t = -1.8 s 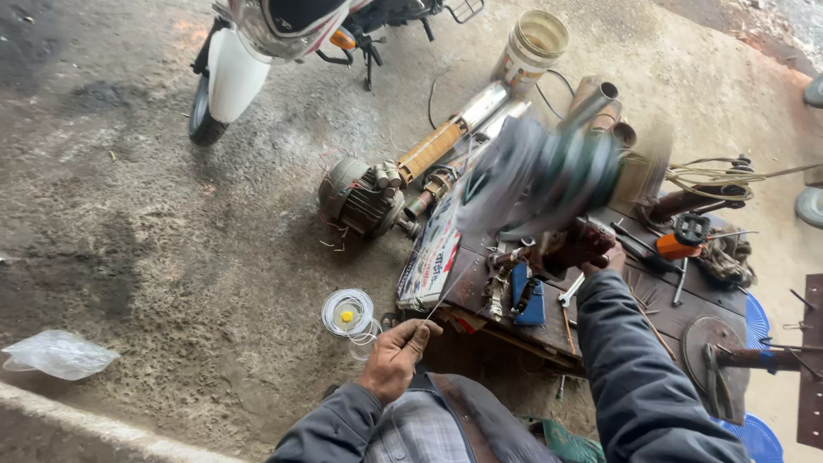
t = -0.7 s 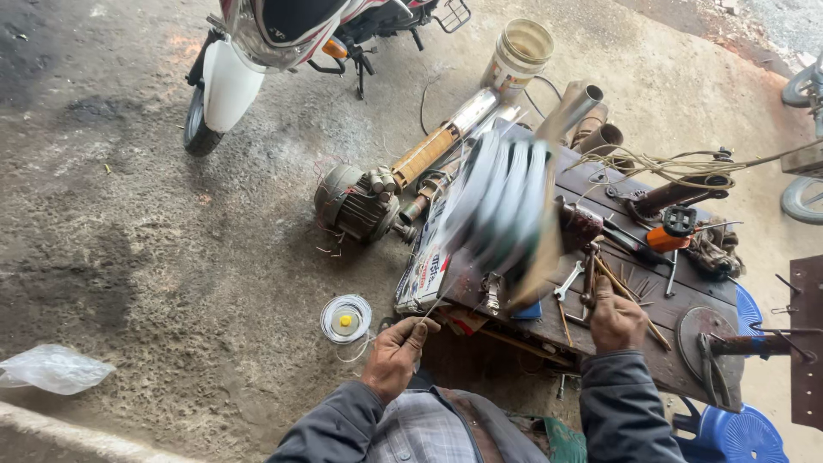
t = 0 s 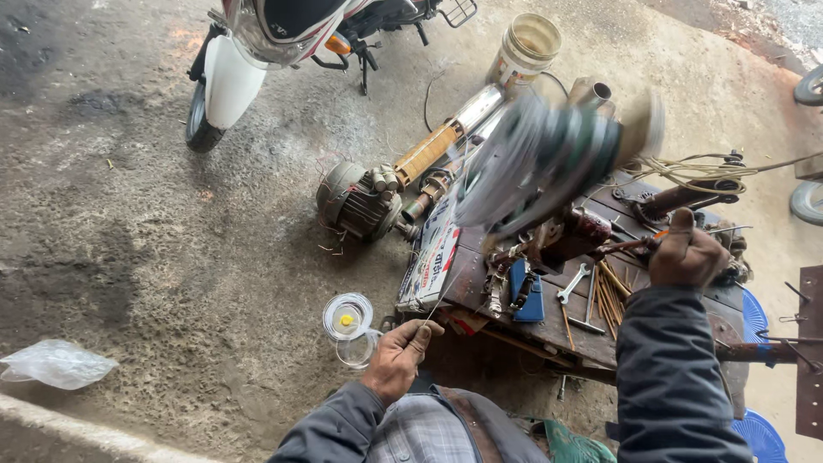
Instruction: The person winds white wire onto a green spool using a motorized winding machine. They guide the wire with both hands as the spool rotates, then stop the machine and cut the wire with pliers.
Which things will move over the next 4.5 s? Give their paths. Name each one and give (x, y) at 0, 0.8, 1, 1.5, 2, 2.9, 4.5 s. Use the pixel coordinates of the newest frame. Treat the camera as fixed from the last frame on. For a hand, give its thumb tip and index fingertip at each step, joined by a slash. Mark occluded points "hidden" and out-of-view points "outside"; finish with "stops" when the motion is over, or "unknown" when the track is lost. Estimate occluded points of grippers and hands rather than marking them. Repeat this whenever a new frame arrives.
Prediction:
green spool on wooden board, wound with white wire: (547, 161) (508, 213) (522, 177) (531, 164) (508, 205) (520, 181) (547, 171)
metal crank with black handle: (678, 247) (628, 215) (610, 226) (580, 269) (585, 308) (665, 271) (696, 228)
white wire strand: (428, 318) (426, 315) (427, 316) (430, 315) (424, 316) (424, 313) (421, 349)
left hand: (427, 330)/(442, 334) (425, 328)/(439, 331) (427, 327)/(442, 332) (427, 326)/(442, 331) (425, 325)/(441, 332) (425, 323)/(440, 329) (423, 356)/(428, 359)
right hand: (682, 211)/(662, 239) (616, 172)/(614, 194) (582, 197)/(586, 210) (567, 246)/(561, 259) (580, 280)/(566, 300) (669, 234)/(652, 257) (716, 186)/(685, 194)

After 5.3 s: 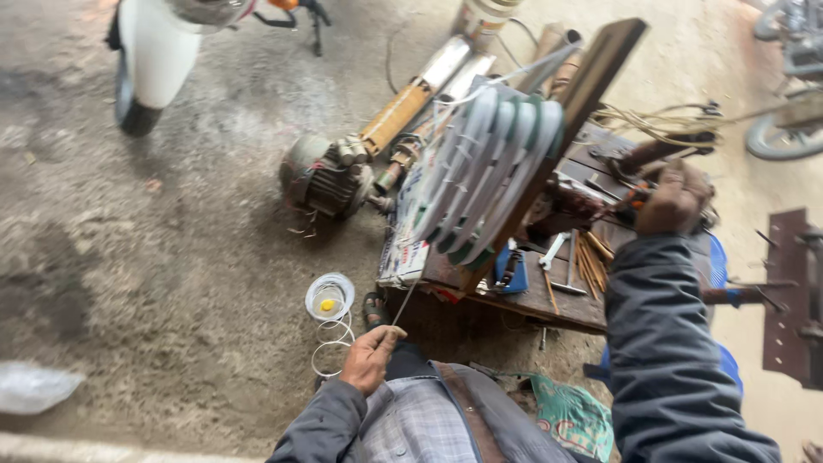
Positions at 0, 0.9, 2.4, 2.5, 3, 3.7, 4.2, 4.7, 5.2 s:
green spool on wooden board, wound with white wire: (502, 170) (489, 180) (485, 208) (495, 208) (482, 166) (466, 165) (492, 166) (492, 166) (499, 168)
metal crank with black handle: (671, 195) (660, 195) (662, 200) (662, 197) (638, 181) (621, 180) stops
white wire strand: (393, 324) (394, 319) (418, 307) (434, 289) (418, 260) (409, 255) (410, 268) (410, 277) (426, 278)
left hand: (394, 333)/(404, 338) (395, 330)/(403, 334) (413, 321)/(421, 321) (427, 303)/(437, 303) (427, 271)/(435, 279) (412, 264)/(419, 270) (414, 281)/(417, 280) (418, 295)/(416, 289) (437, 219)/(452, 156)
right hand: (679, 161)/(653, 169) (668, 162)/(641, 163) (673, 176)/(650, 174) (669, 171)/(648, 172) (646, 148)/(621, 154) (624, 149)/(599, 159) (503, 236)/(509, 233) (416, 276)/(416, 273) (424, 285)/(421, 295)

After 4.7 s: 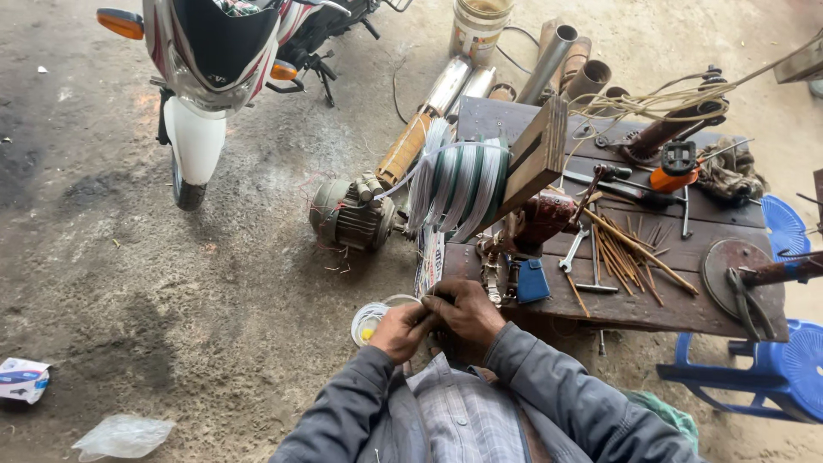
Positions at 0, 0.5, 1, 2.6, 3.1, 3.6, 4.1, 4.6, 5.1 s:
green spool on wooden board, wound with white wire: (468, 184) (470, 184) (461, 187) (413, 191) (416, 188) (419, 184) (423, 180) (438, 172) (409, 178)
white wire strand: (419, 301) (425, 300) (417, 306) (502, 329) (462, 298) stops
left hand: (434, 317)/(432, 311) (432, 242)/(438, 179) (430, 235)/(439, 203) (358, 240)/(345, 244) unknown
right hand: (427, 299)/(429, 296) (431, 307)/(431, 318) (421, 317)/(433, 322) (466, 371)/(467, 377) (530, 323)/(523, 315) (625, 295)/(630, 291) (618, 277)/(628, 274) (617, 273)/(633, 268) (607, 260)/(615, 258)

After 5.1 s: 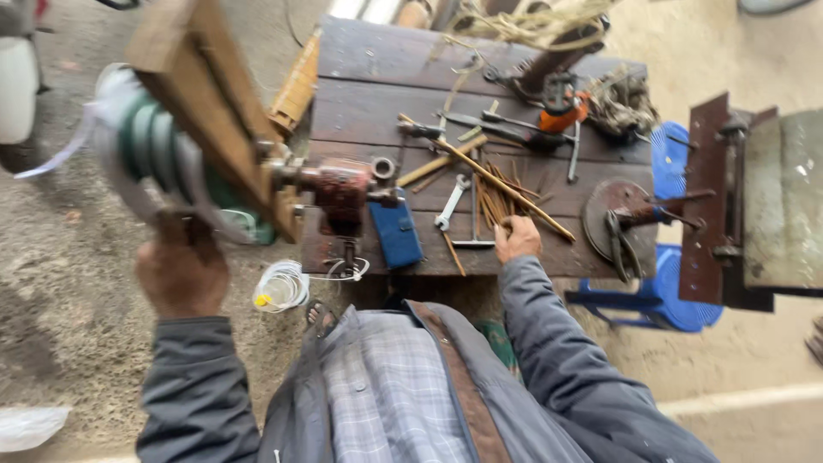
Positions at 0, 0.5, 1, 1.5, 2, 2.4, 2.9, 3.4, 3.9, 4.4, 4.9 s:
green spool on wooden board, wound with white wire: (174, 152) (168, 177) (191, 146) (254, 119) (273, 109) (272, 107) (265, 102) (247, 102) (192, 119) (212, 122) (249, 129)
dark-handled pliers: (620, 243) (613, 242) (576, 263) (375, 278) (360, 262) (359, 256) (308, 329) (344, 326) (522, 220) (515, 225) (515, 225)
left hand: (198, 219)/(186, 221) (170, 241)/(172, 244) (203, 209)/(194, 214) (242, 181)/(236, 186) (257, 170)/(253, 175) (257, 165)/(255, 172) (251, 164)/(247, 169) (237, 165)/(234, 170) (206, 189)/(193, 183) (218, 187)/(205, 190) (259, 220)/(225, 177)
right hand: (492, 215)/(501, 212) (602, 254)/(628, 252) (577, 248)/(564, 254) (398, 295)/(403, 277) (402, 268)/(409, 253) (402, 257)/(411, 247) (325, 353)/(344, 338) (366, 342)/(378, 329) (508, 230)/(528, 228) (258, 279)/(255, 247) (271, 261)/(257, 238)

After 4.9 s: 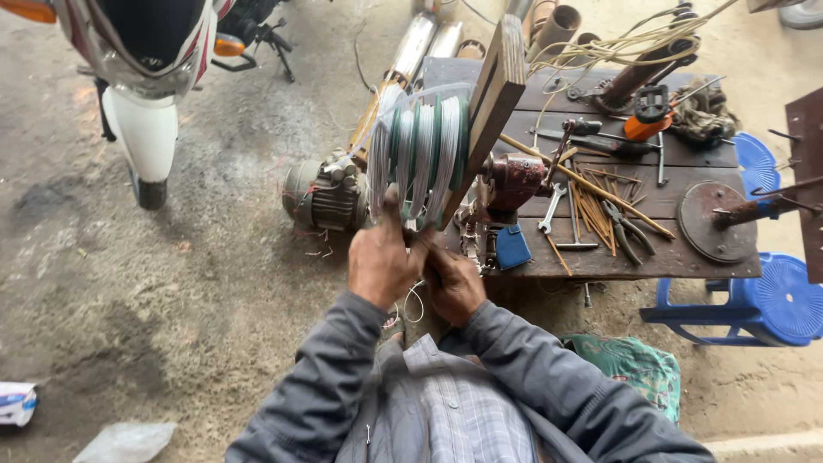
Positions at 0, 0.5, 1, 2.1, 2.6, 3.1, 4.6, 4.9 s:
green spool on wooden board, wound with white wire: (422, 154) (423, 154) (428, 156) (429, 148) (431, 144) (434, 140) (428, 138) (426, 142)
left hand: (427, 226)/(397, 194) (362, 177)/(378, 186) (376, 188)/(392, 206) (389, 223)/(404, 196) (389, 223)/(403, 184) (393, 216)/(409, 193) (413, 199)/(423, 188) (406, 207)/(412, 193)
right hand: (423, 264)/(415, 244) (426, 258)/(419, 215) (418, 269)/(421, 217) (404, 234)/(405, 199) (410, 222)/(404, 212) (400, 222)/(411, 218) (423, 237)/(421, 220) (414, 251)/(423, 229)

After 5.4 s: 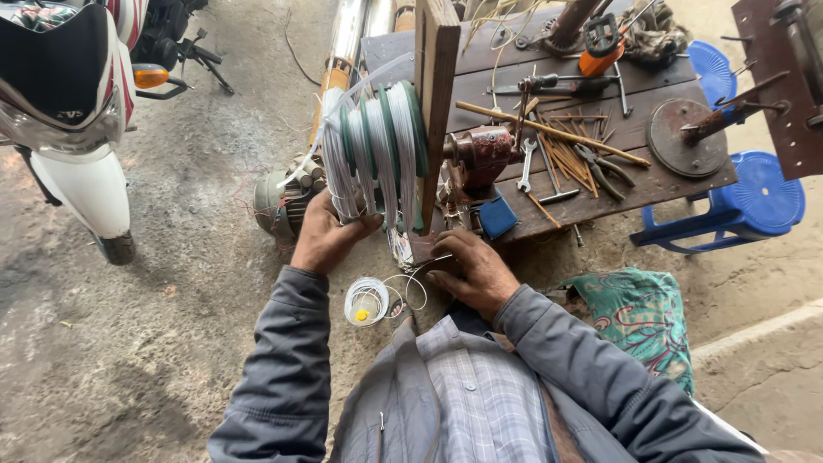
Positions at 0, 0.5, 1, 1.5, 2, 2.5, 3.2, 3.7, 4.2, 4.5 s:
green spool on wooden board, wound with white wire: (375, 152) (370, 156) (355, 173) stops
white wire strand: (427, 264) (442, 246) (442, 246) (442, 246) (442, 246) (468, 256) (449, 307) (455, 313) (454, 291) (440, 304)
dark-handled pliers: (598, 168) (598, 168) (598, 168) (582, 167) (554, 215) (563, 259) (478, 308) (484, 309) (490, 320) (493, 299)
left hand: (374, 220)/(368, 196) (363, 223)/(343, 191) (366, 318)/(365, 321) (416, 327)/(412, 326) (515, 256)/(466, 231) (487, 240)/(479, 233) (445, 312)/(440, 310) (458, 317)/(434, 288) (451, 296)/(451, 298) (437, 309)/(442, 316)
right hand: (433, 276)/(438, 253) (516, 245)/(518, 250) (571, 198)/(581, 196) (574, 190)/(586, 179) (542, 238)/(541, 242) (556, 291)/(547, 285) (489, 329)/(476, 325) (491, 332)/(498, 326) (499, 338)/(502, 329) (501, 322)/(494, 325)

